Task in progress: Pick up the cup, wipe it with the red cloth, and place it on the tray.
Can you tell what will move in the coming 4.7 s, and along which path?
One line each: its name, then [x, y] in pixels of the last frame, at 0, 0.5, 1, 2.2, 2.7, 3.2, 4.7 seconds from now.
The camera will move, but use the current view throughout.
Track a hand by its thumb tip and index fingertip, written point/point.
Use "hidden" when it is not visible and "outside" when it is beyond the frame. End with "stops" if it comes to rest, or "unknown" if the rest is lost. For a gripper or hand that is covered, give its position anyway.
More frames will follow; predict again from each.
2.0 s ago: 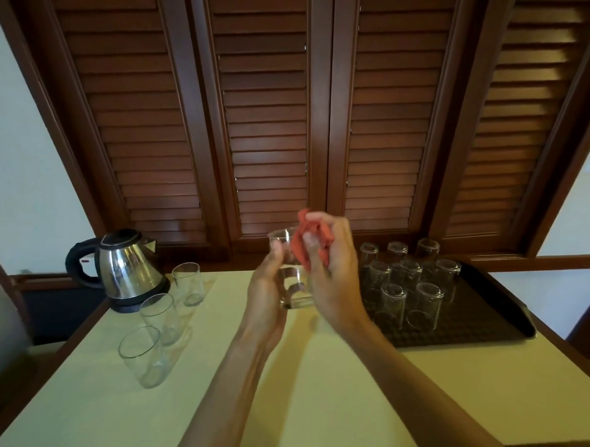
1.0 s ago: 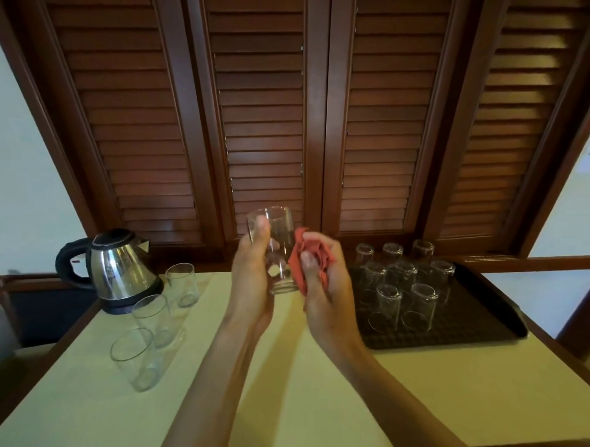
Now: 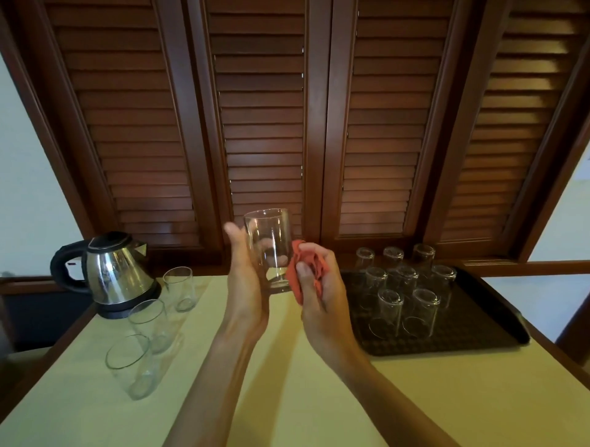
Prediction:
clear drinking glass: [272, 251] [282, 255] [272, 253] [281, 251] [302, 262] [293, 250] [303, 273]
red cloth: [305, 270] [316, 240] [305, 272] [310, 263] [336, 251] [324, 264] [332, 244]
left hand: [242, 220]/[283, 222] [258, 230]/[282, 223] [271, 224]/[277, 222] [256, 234]/[293, 234] [273, 243]/[298, 230] [276, 239]/[307, 236] [308, 262]/[309, 239]
right hand: [297, 262]/[293, 245] [308, 231]/[306, 219] [300, 264]/[297, 247] [307, 258]/[303, 243] [327, 241]/[325, 228] [321, 254]/[315, 240] [331, 235]/[324, 223]

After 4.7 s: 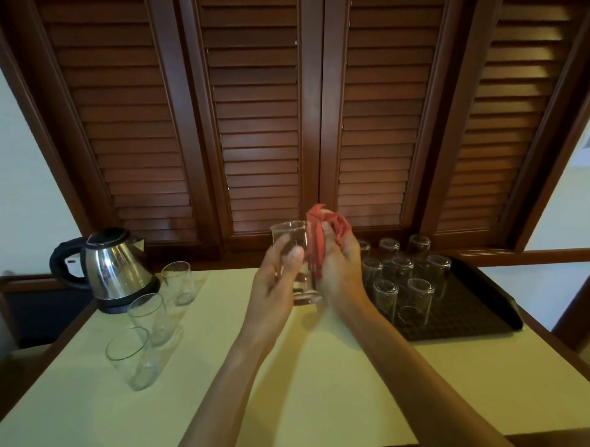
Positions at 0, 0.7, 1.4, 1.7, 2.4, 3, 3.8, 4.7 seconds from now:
clear drinking glass: [296, 263] [285, 262] [292, 277] [294, 267] [294, 269] [288, 267] [289, 278] [284, 261]
red cloth: [324, 234] [313, 285] [304, 297] [317, 280] [298, 302] [293, 297] [300, 265] [314, 267]
left hand: [300, 251]/[302, 230] [274, 291]/[293, 255] [272, 278]/[300, 256] [275, 270]/[301, 224] [302, 255]/[300, 252] [295, 256]/[291, 236] [265, 249]/[299, 248] [297, 293]/[287, 254]
right hand: [323, 225]/[316, 213] [327, 299]/[288, 265] [293, 316]/[286, 273] [299, 282]/[301, 273] [296, 313]/[281, 279] [282, 319]/[274, 266] [302, 264]/[296, 244] [311, 256]/[298, 248]

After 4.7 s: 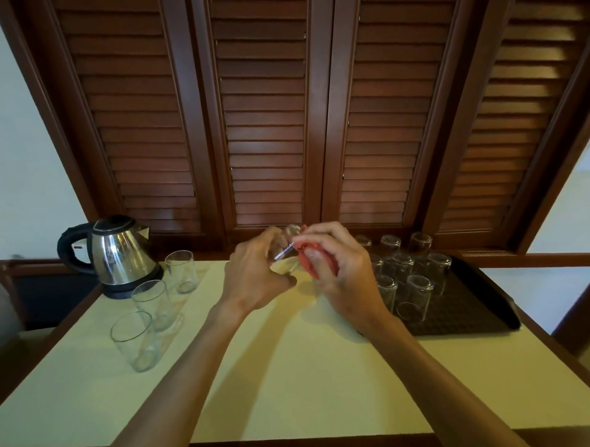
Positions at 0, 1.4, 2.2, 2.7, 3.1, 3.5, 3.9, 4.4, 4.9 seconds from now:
clear drinking glass: [285, 251] [277, 259] [270, 251] [268, 245] [272, 255] [282, 249] [282, 263] [290, 277] [341, 266]
red cloth: [314, 257] [297, 260] [289, 259] [307, 267] [288, 272] [298, 294] [303, 257] [303, 249] [423, 323]
left hand: [296, 282]/[289, 244] [288, 286]/[283, 255] [250, 221]/[288, 232] [266, 222]/[276, 234] [277, 232]/[282, 246] [286, 229]/[287, 230] [266, 220]/[295, 237] [269, 236]/[300, 245] [341, 244]/[344, 248]
right hand: [311, 247]/[300, 238] [288, 248]/[282, 242] [290, 254]/[288, 228] [310, 259]/[318, 237] [294, 299]/[271, 268] [290, 294]/[285, 263] [298, 261]/[301, 231] [302, 253]/[297, 227] [415, 301]/[414, 289]

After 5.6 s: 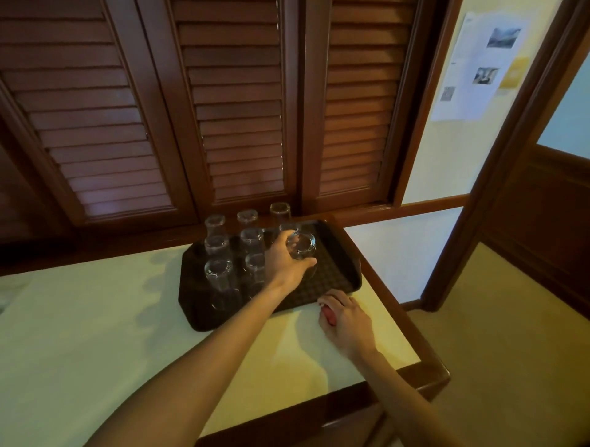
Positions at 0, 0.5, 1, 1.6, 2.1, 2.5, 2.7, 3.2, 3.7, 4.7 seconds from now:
clear drinking glass: outside outside outside outside outside outside outside outside outside [22, 227]
red cloth: [328, 315] [328, 316] [298, 334] [57, 410] [1, 413] outside outside outside [11, 252] [39, 276]
left hand: [315, 261]/[297, 234] [313, 268]/[293, 247] [281, 261]/[267, 240] outside outside outside outside outside outside/[41, 201] outside/[72, 198]
right hand: [319, 311]/[318, 300] [319, 310]/[318, 299] [289, 332]/[287, 327] [49, 410]/[40, 411] outside outside outside outside outside [23, 258]/[50, 209]

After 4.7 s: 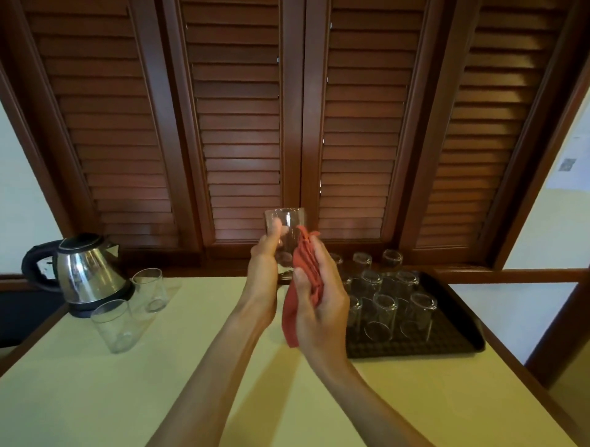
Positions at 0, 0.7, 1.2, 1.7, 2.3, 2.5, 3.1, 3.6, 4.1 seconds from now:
clear drinking glass: [287, 244] [301, 255] [290, 265] [295, 261] [284, 261] [292, 266] [294, 277] [278, 252] [288, 271]
red cloth: [302, 281] [316, 280] [313, 268] [314, 274] [306, 295] [314, 275] [318, 260] [295, 303] [309, 261]
left hand: [278, 213]/[303, 227] [284, 227]/[302, 230] [266, 237]/[304, 246] [281, 237]/[299, 239] [282, 245]/[277, 244] [296, 251]/[286, 248] [298, 262]/[308, 252] [280, 233]/[274, 239] [273, 255]/[277, 248]
right hand: [298, 266]/[313, 235] [322, 261]/[329, 234] [312, 256]/[318, 229] [322, 256]/[328, 234] [303, 280]/[312, 251] [312, 261]/[321, 236] [318, 254]/[327, 228] [295, 284]/[303, 252] [315, 244]/[318, 225]

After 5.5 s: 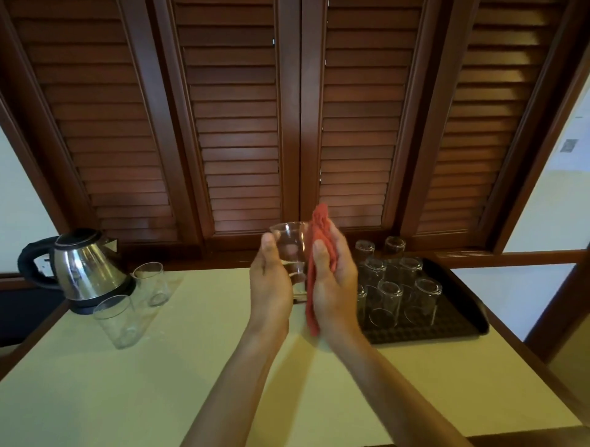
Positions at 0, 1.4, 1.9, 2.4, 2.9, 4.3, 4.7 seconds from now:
clear drinking glass: [291, 262] [284, 255] [296, 258] [274, 244] [274, 243] [275, 241] [277, 251]
red cloth: [318, 258] [311, 301] [320, 232] [285, 259] [297, 267] [300, 287] [302, 273]
left hand: [268, 231]/[298, 231] [307, 265]/[276, 226] [311, 261]/[302, 244] [264, 241]/[289, 234] [258, 235]/[286, 236] [259, 215]/[276, 225] [276, 229]/[293, 231]
right hand: [316, 243]/[318, 221] [313, 272]/[289, 264] [322, 223]/[325, 197] [285, 265]/[283, 233] [296, 245]/[299, 219] [301, 264]/[303, 234] [304, 252]/[305, 224]

